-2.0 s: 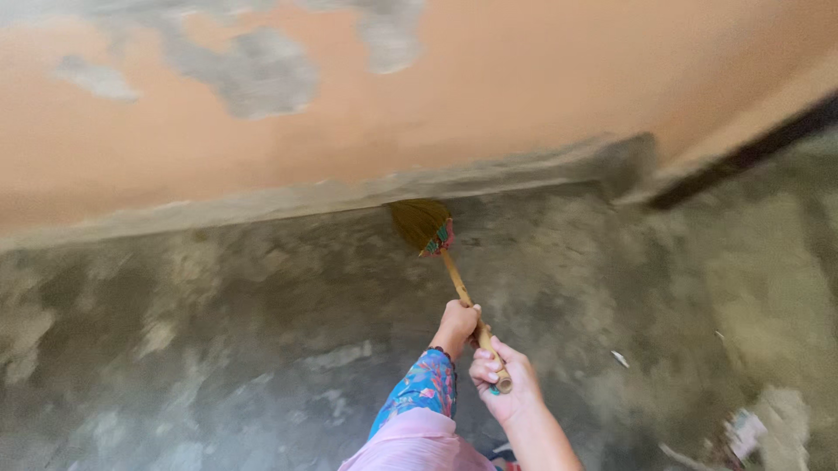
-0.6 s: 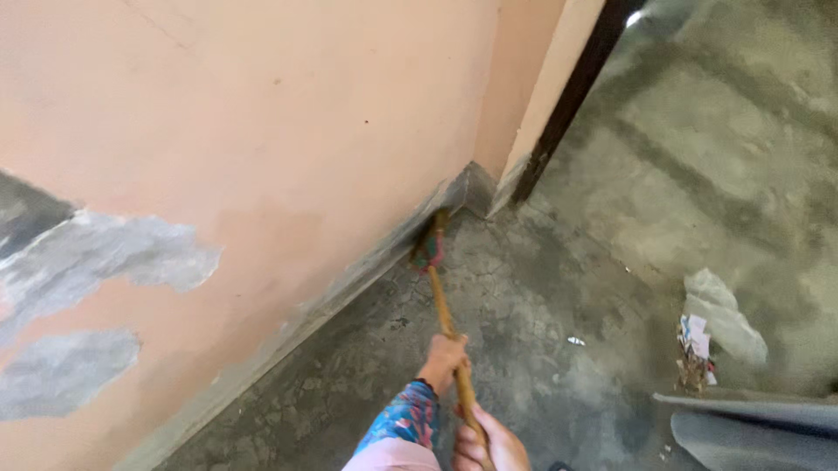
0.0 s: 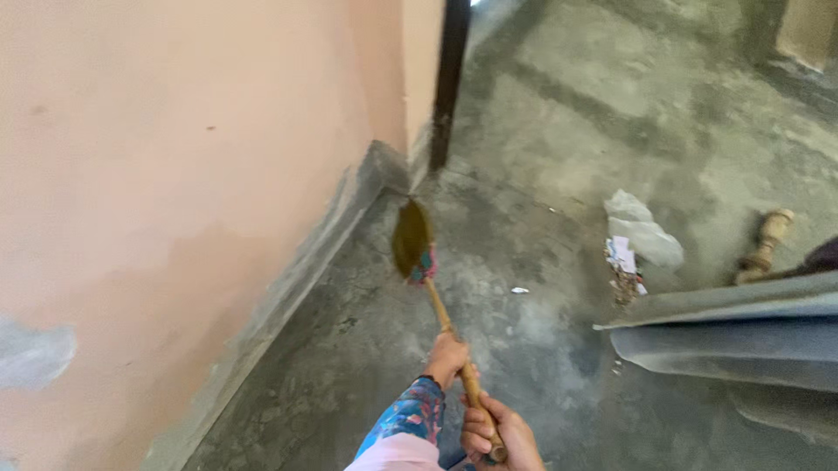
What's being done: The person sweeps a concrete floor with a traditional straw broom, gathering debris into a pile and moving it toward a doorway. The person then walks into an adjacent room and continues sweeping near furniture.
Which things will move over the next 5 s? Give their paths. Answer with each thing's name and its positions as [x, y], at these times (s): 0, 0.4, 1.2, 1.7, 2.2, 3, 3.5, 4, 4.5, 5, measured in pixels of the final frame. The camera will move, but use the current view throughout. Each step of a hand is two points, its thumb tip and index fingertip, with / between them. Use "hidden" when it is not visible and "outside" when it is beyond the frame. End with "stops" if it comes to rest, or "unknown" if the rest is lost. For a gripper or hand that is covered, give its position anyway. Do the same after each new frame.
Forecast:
straw broom with wooden handle: [432, 293] [533, 294] [381, 288] [336, 275] [433, 292] [494, 298] [440, 285] [499, 213] [531, 193] [491, 271]
left hand: [465, 344]/[463, 343] [547, 346]/[543, 341] [391, 333]/[389, 333] [363, 307]/[363, 310] [447, 339]/[445, 338] [521, 357]/[510, 345] [483, 314]/[470, 313] [514, 267]/[502, 266] [546, 257]/[535, 250] [554, 320]/[544, 322]
right hand: [483, 393]/[465, 397] [554, 399]/[535, 393] [367, 390]/[352, 393] [346, 352]/[330, 359] [447, 386]/[432, 387] [538, 438]/[514, 431] [532, 356]/[514, 369] [536, 285]/[516, 286] [558, 293]/[535, 288] [626, 369]/[601, 379]

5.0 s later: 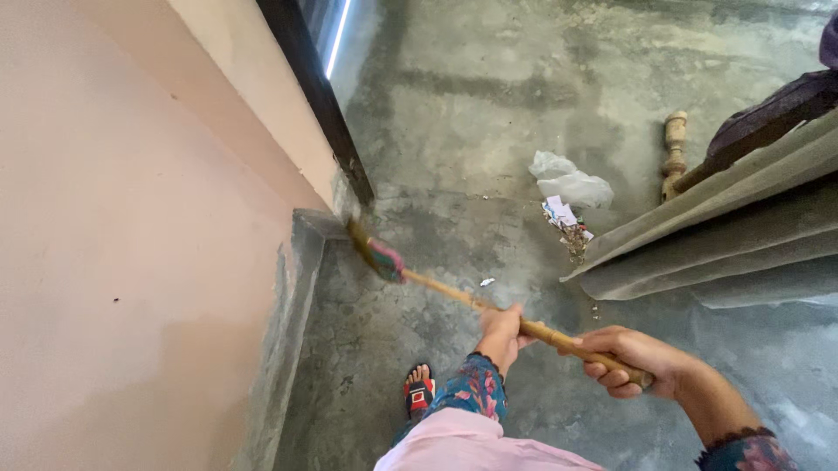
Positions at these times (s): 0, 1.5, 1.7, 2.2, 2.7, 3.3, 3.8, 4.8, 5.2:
straw broom with wooden handle: [445, 290] [515, 251] [511, 294] [501, 431] [555, 452] [606, 294] [652, 234] [540, 396] [556, 350]
left hand: [519, 305]/[513, 309] [546, 272]/[543, 278] [557, 320]/[555, 325] [553, 414]/[554, 420] [594, 417]/[596, 421] [652, 279]/[650, 285] [680, 247]/[671, 250] [596, 353]/[581, 362] [605, 318]/[602, 322]
right hand: [580, 341]/[566, 356] [593, 314]/[582, 324] [626, 373]/[615, 381] outside [697, 460]/[704, 467] [729, 287]/[726, 296] [735, 272]/[731, 283] [691, 367]/[692, 369] [672, 315]/[676, 321]

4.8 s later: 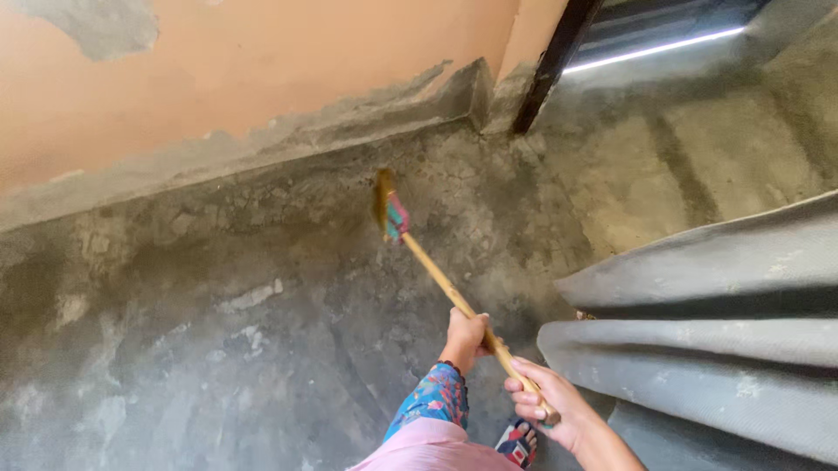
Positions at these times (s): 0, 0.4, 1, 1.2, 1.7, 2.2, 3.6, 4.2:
straw broom with wooden handle: [429, 266] [472, 292] [624, 300] [615, 298] [471, 346] [417, 469] [698, 463] [669, 462]
left hand: [486, 316]/[472, 313] [522, 333]/[517, 337] [656, 356]/[641, 356] [643, 357]/[628, 351] [529, 421]/[512, 415] outside outside outside
right hand: [518, 362]/[517, 369] [558, 371]/[554, 379] [655, 385]/[661, 409] [642, 396]/[641, 419] outside outside outside outside

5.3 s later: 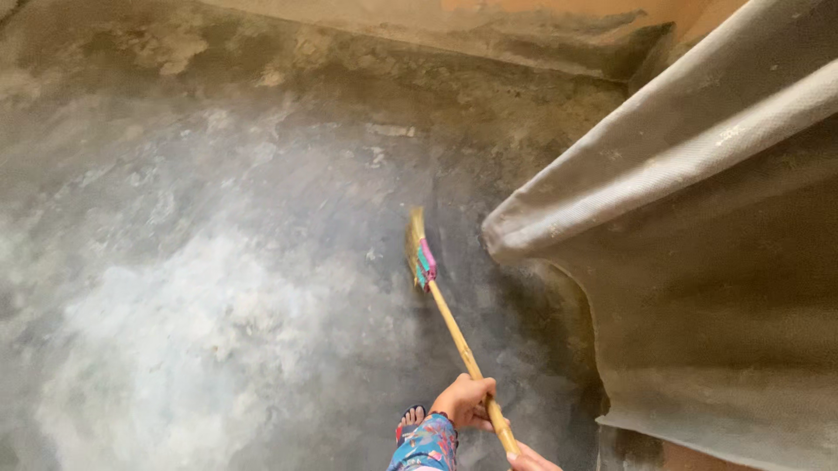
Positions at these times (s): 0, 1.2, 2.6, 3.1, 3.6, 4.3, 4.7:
straw broom with wooden handle: [444, 310] [682, 394] [401, 275] [422, 308] [572, 292] [717, 382] [690, 337]
left hand: [494, 389]/[495, 397] [686, 437]/[672, 435] [451, 334]/[452, 340] [485, 341]/[486, 349] [612, 350]/[594, 352] [717, 421]/[704, 422] [687, 386]/[675, 383]

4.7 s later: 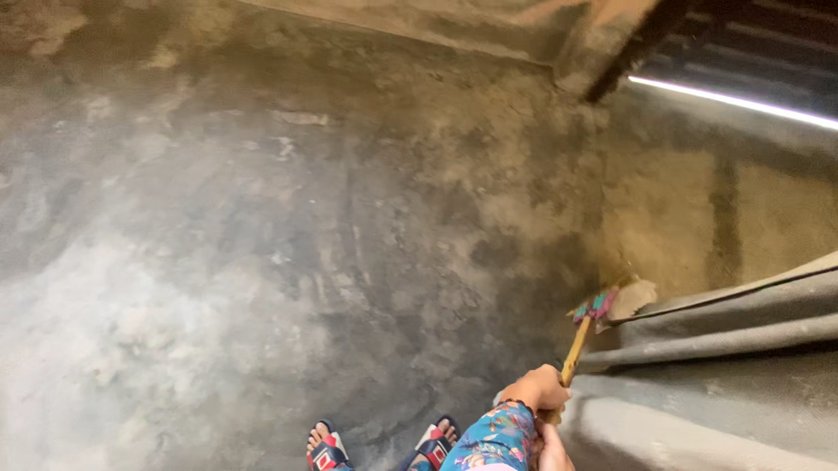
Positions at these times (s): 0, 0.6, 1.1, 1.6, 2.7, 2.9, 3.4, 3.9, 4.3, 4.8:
straw broom with wooden handle: [579, 340] [395, 259] [252, 285] [262, 298] [521, 242] [537, 241] [435, 185] [314, 178] [320, 199] [452, 190]
left hand: [567, 394]/[561, 389] [417, 333]/[409, 328] [322, 321]/[314, 322] [328, 309]/[326, 315] [523, 277]/[517, 279] [530, 274]/[525, 279] [456, 227]/[453, 235] [354, 212]/[357, 226] [368, 229]/[364, 240] [486, 229]/[472, 235]
right hand: [542, 411]/[518, 407] [420, 381]/[418, 384] [336, 371]/[332, 368] [330, 333]/[323, 343] [521, 290]/[521, 304] [511, 283]/[510, 295] [443, 254]/[443, 263] [351, 243]/[348, 253] [379, 250]/[373, 261] [503, 273]/[491, 278]

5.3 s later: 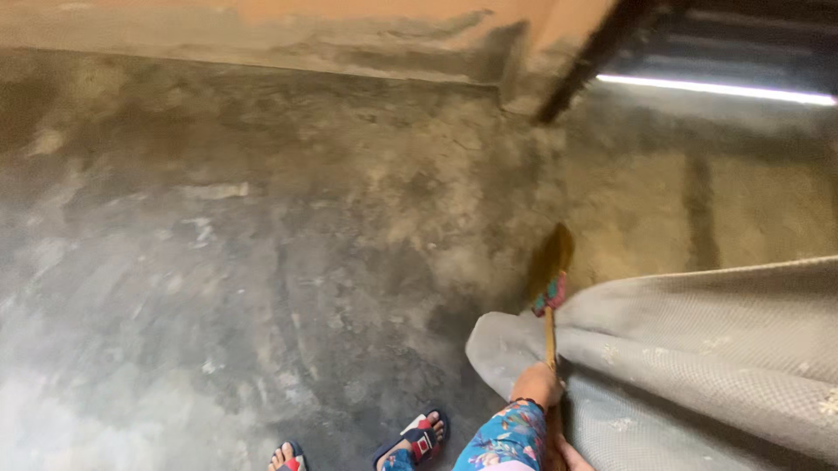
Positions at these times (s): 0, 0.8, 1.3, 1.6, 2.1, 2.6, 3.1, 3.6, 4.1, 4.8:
straw broom with wooden handle: [550, 322] [546, 270] [364, 160] [355, 169] [487, 197] [589, 249] [540, 204] [358, 146] [229, 132] outside
left hand: [561, 383]/[548, 378] [536, 329]/[518, 329] [390, 215]/[381, 225] [393, 221]/[384, 227] [507, 253]/[493, 253] [582, 287]/[568, 288] [534, 253]/[528, 258] [369, 191]/[368, 198] [256, 162]/[258, 168] [92, 97]/[106, 109]
right hand: [543, 416]/[531, 418] [507, 379]/[496, 379] [385, 269]/[379, 272] [393, 255]/[386, 262] [511, 289]/[498, 293] [553, 326]/[542, 330] [509, 287]/[496, 294] [374, 236]/[371, 249] [279, 204]/[284, 215] [44, 83]/[46, 100]

